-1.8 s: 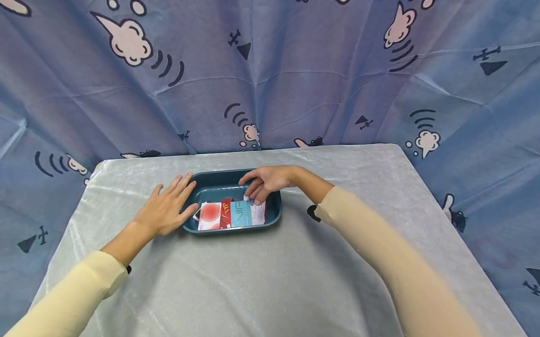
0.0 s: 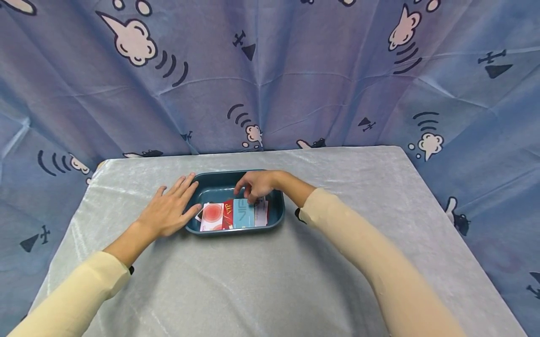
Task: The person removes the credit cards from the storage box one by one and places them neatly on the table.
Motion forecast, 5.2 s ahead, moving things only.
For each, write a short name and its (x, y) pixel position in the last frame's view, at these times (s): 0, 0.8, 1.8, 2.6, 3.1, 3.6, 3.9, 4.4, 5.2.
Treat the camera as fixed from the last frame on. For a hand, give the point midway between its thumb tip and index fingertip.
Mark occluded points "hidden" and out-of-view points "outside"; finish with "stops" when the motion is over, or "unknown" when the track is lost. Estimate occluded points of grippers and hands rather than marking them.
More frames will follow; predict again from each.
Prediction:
teal VIP card: (244, 213) (246, 213) (256, 199) (283, 156) (294, 158) (299, 165) stops
right hand: (252, 199) (252, 200) (267, 186) (301, 149) (313, 152) (318, 159) stops

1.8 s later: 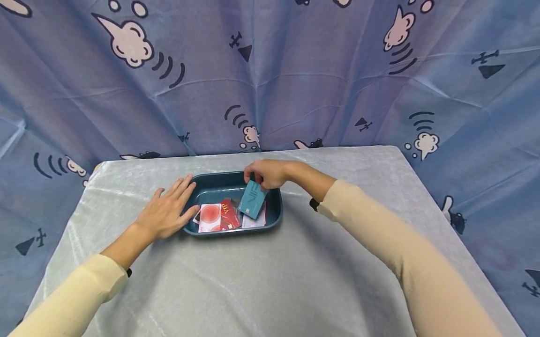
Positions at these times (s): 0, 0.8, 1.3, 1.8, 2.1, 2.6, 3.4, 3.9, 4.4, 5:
teal VIP card: (253, 199) (280, 156) (291, 158) (296, 165) stops
right hand: (264, 187) (298, 150) (311, 152) (315, 159) (316, 162) (316, 163) (315, 160) (282, 161) (261, 181) (257, 196)

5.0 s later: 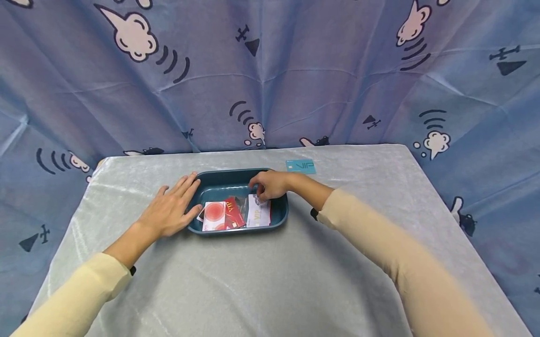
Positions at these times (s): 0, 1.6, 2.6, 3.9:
pale pink floral card: hidden (267, 212) (267, 212) (266, 194)
right hand: (263, 195) (259, 198) (266, 198) (268, 181)

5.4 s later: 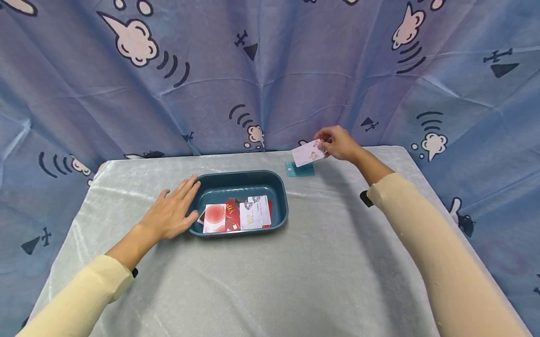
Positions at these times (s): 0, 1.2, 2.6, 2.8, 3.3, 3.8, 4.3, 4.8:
pale pink floral card: (308, 153) (331, 163) (328, 167) stops
right hand: (326, 144) (350, 156) (341, 154) (324, 150) (283, 156) (263, 168) (257, 191) (254, 196)

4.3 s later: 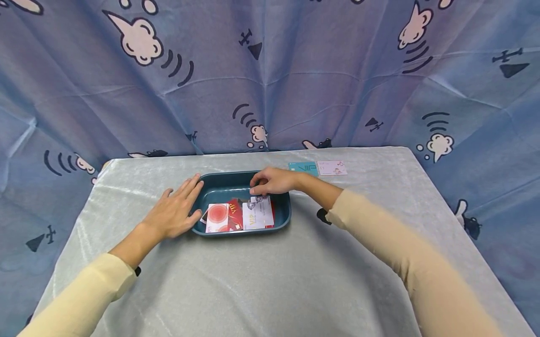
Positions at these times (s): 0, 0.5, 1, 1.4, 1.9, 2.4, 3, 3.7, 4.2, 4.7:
white VIP card: (253, 214) (253, 214) (253, 214) (256, 214) (257, 213) (256, 213) (264, 198) (281, 165) (298, 161) (304, 173)
right hand: (260, 191) (257, 196) (257, 199) (260, 199) (263, 199) (263, 199) (274, 182) (297, 156) (316, 152) (321, 166)

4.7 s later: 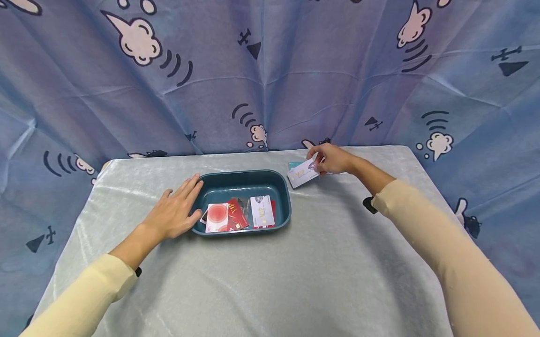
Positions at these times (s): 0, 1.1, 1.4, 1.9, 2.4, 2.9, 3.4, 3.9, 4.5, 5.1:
white VIP card: (304, 172) (307, 184) (307, 185) (304, 188) (304, 188) (304, 188) (304, 188) hidden hidden hidden
right hand: (320, 165) (325, 181) (326, 181) (309, 163) (280, 175) (268, 188) (265, 193) (263, 194) (263, 196) (262, 200)

